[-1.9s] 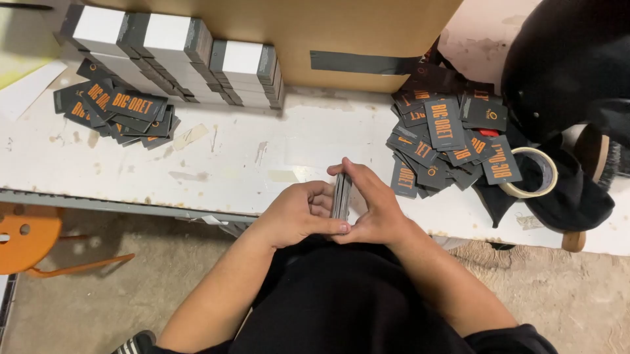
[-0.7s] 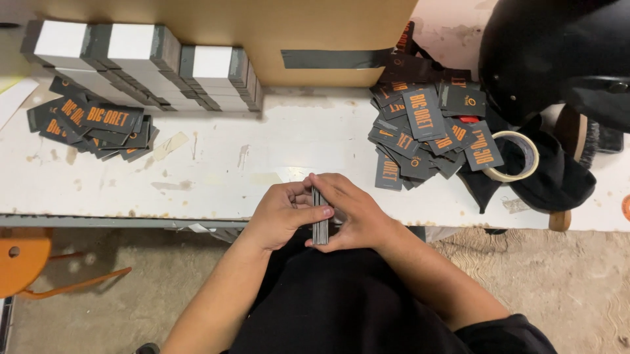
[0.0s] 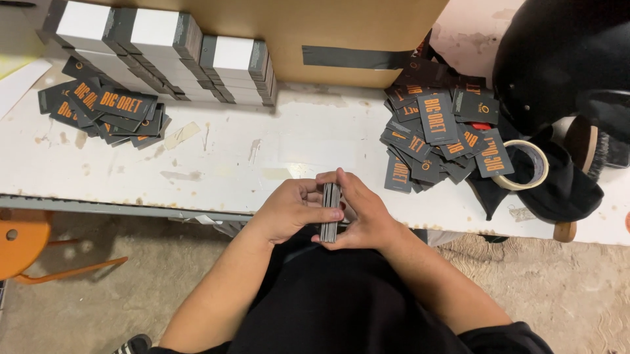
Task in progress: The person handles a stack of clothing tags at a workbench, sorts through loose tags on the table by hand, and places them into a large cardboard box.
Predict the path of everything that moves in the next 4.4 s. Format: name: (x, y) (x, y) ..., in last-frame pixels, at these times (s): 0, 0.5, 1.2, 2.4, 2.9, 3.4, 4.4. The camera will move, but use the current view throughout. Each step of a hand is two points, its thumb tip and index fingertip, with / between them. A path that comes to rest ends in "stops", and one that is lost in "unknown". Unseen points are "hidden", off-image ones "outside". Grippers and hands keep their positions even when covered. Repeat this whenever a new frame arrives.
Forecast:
stack of black clothing tags: (330, 211) (322, 202) (330, 197) (345, 209) (347, 220) (340, 227) (330, 220)
black tag with orange lettering: (424, 167) (425, 175) (442, 179) hidden hidden hidden hidden
left hand: (344, 216)/(342, 197) (336, 210)/(334, 191) (344, 206)/(342, 184) (361, 206)/(360, 200) (361, 215)/(359, 210) (356, 227)/(358, 217) (346, 215)/(350, 213)
right hand: (315, 238)/(337, 166) (404, 183)/(416, 163) (477, 177)/(479, 169) (355, 251)/(373, 196) (329, 247)/(371, 171) (324, 256)/(353, 179) (322, 249)/(340, 176)

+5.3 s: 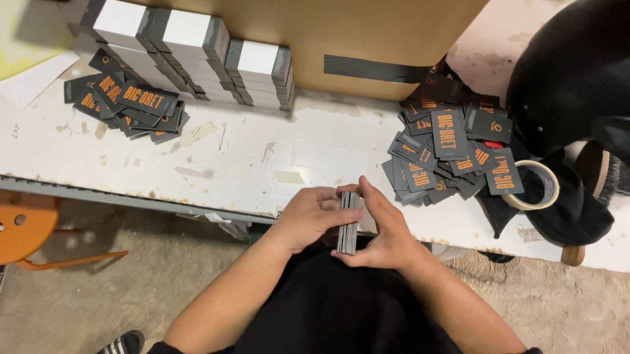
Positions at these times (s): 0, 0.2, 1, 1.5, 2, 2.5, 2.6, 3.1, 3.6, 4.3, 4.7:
stack of black clothing tags: (349, 222) (366, 206) (387, 195) (350, 202) (342, 199) (339, 206) (340, 208) (331, 214) (324, 201) (313, 198) (324, 187)
yellow and white paper band: hidden hidden hidden (319, 189) (323, 195) (342, 212) (344, 213) (331, 214) (327, 204) (318, 199) (330, 188)
left hand: (357, 213)/(349, 205) (330, 180)/(320, 157) (325, 221)/(327, 217) (311, 189)/(318, 158) (314, 183)/(326, 173) (337, 216)/(330, 202) (342, 218)/(334, 205) (345, 222)/(340, 191) (336, 214)/(338, 182) (325, 208)/(314, 172) (333, 197)/(323, 167)
right hand: (332, 250)/(364, 174) (347, 234)/(395, 156) (363, 223)/(430, 145) (342, 227)/(362, 158) (334, 221)/(353, 154) (331, 232)/(353, 166) (330, 235)/(360, 167) (326, 237)/(342, 185) (342, 214)/(361, 169) (320, 224)/(331, 201) (328, 208)/(339, 191)

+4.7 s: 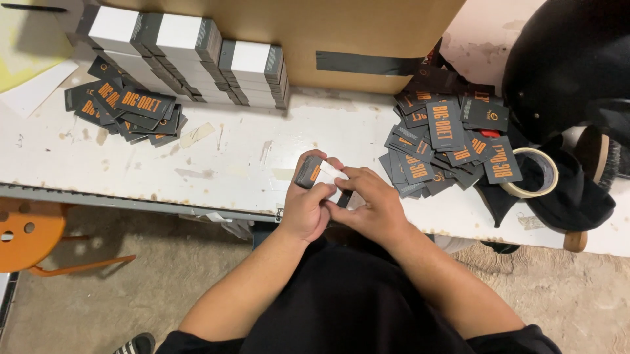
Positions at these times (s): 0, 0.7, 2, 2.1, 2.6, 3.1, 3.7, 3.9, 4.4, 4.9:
stack of black clothing tags: (323, 180) (332, 181) (333, 176) (332, 175) (333, 175) (332, 176) (337, 174) stops
yellow and white paper band: (329, 181) (332, 180) (335, 160) stops
small bunch of black tags with orange lettering: hidden hidden (434, 155) (441, 151) (466, 166) (438, 180) (400, 197) (413, 189) (397, 198) (344, 143)
left hand: (332, 189)/(320, 160) (320, 172)/(326, 163) (306, 163)/(313, 153) (307, 162)/(314, 153) (308, 162)/(314, 153) (306, 162)/(312, 152) (386, 193)/(394, 175) (388, 200)/(391, 184) (386, 197)/(390, 183) (331, 152)/(321, 119)
right hand: (327, 201)/(337, 183) (339, 194)/(340, 175) (427, 167)/(440, 156) (439, 163)/(449, 149) (466, 169)/(468, 153) (407, 175)/(427, 157) (419, 176)/(420, 197) (471, 169)/(415, 160) (416, 175)/(401, 138) (349, 177)/(368, 160)

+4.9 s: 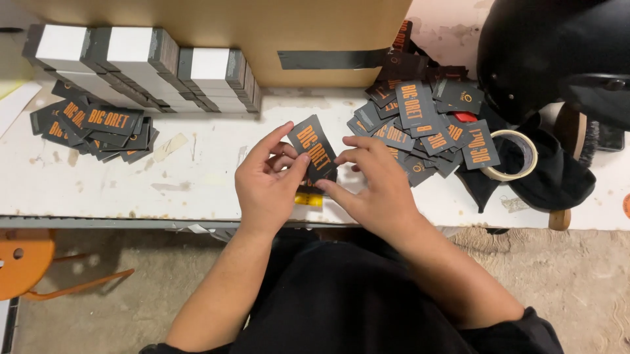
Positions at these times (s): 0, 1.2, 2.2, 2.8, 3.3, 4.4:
left hand: (302, 158)/(287, 125) (288, 192)/(293, 174) (281, 196)/(300, 179) (285, 195)/(307, 171) (289, 196)/(298, 178) (297, 194)/(288, 184)
right hand: (322, 182)/(338, 164) (323, 196)/(322, 183) (330, 199)/(322, 182) (336, 197)/(325, 178) (331, 196)/(327, 182) (327, 192)/(329, 183)

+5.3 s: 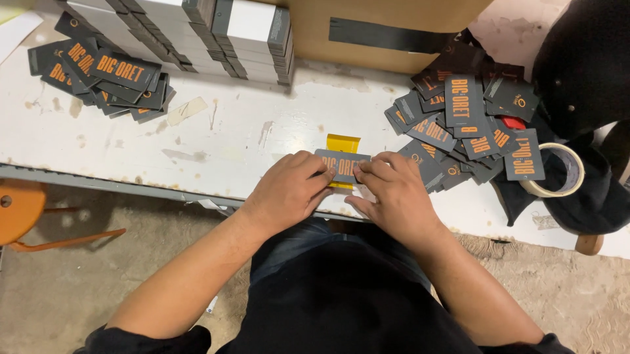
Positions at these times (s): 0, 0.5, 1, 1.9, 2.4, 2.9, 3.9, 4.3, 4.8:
left hand: (332, 187)/(329, 183) (331, 170)/(333, 174) (329, 171)/(338, 162) (336, 169)/(336, 168) (336, 168)/(338, 170) (335, 170)/(336, 172) (338, 165)/(340, 157) stops
right hand: (352, 196)/(357, 176) (353, 179)/(358, 178) (355, 177)/(363, 169) (354, 173)/(356, 152) (351, 143)/(355, 122) (344, 154)/(343, 155) (338, 179)/(346, 160) (336, 187)/(346, 159) (337, 181)/(344, 160)

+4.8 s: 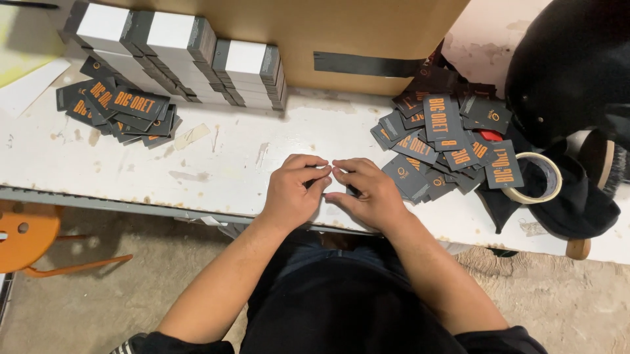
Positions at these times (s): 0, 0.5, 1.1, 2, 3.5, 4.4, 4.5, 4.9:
left hand: (328, 177)/(331, 171) (328, 176)/(332, 172) (325, 178)/(330, 175) (326, 177)/(328, 179) (329, 186)/(330, 176) (335, 204)/(328, 185) (334, 200)/(330, 185) (332, 202)/(335, 171)
right hand: (327, 194)/(333, 175) (328, 193)/(335, 174) (327, 198)/(327, 163) (332, 186)/(339, 172) (337, 181)/(340, 178) (337, 183)/(341, 180) (335, 187)/(340, 178) (347, 205)/(339, 149)

